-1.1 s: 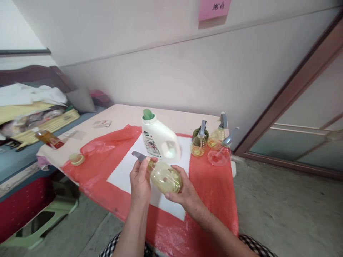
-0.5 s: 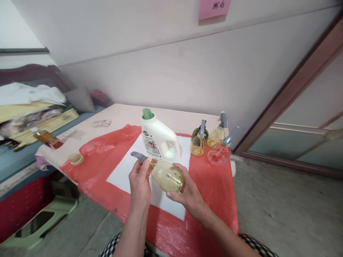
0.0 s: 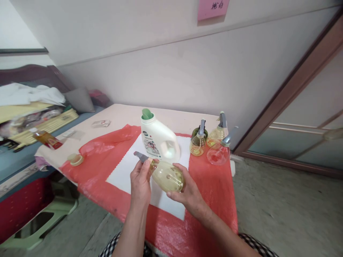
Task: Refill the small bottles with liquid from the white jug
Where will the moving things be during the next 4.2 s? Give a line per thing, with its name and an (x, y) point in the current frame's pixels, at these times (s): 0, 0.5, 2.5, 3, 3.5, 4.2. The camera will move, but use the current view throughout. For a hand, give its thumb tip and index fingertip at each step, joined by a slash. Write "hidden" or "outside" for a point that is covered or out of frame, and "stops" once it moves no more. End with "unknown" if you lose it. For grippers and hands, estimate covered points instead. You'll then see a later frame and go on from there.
translucent yellow spray bottle with gray trigger: (165, 175) (167, 179) (186, 171) (200, 159) stops
left hand: (149, 160)/(153, 160) (152, 162)/(156, 161) (180, 175)/(173, 164) (143, 161)/(158, 157) (170, 171)/(171, 170) (129, 165)/(128, 160)
right hand: (167, 192)/(173, 165) (181, 168)/(164, 177) (185, 177)/(185, 164) (207, 165)/(214, 157) (186, 173)/(184, 167) (180, 176)/(180, 170)

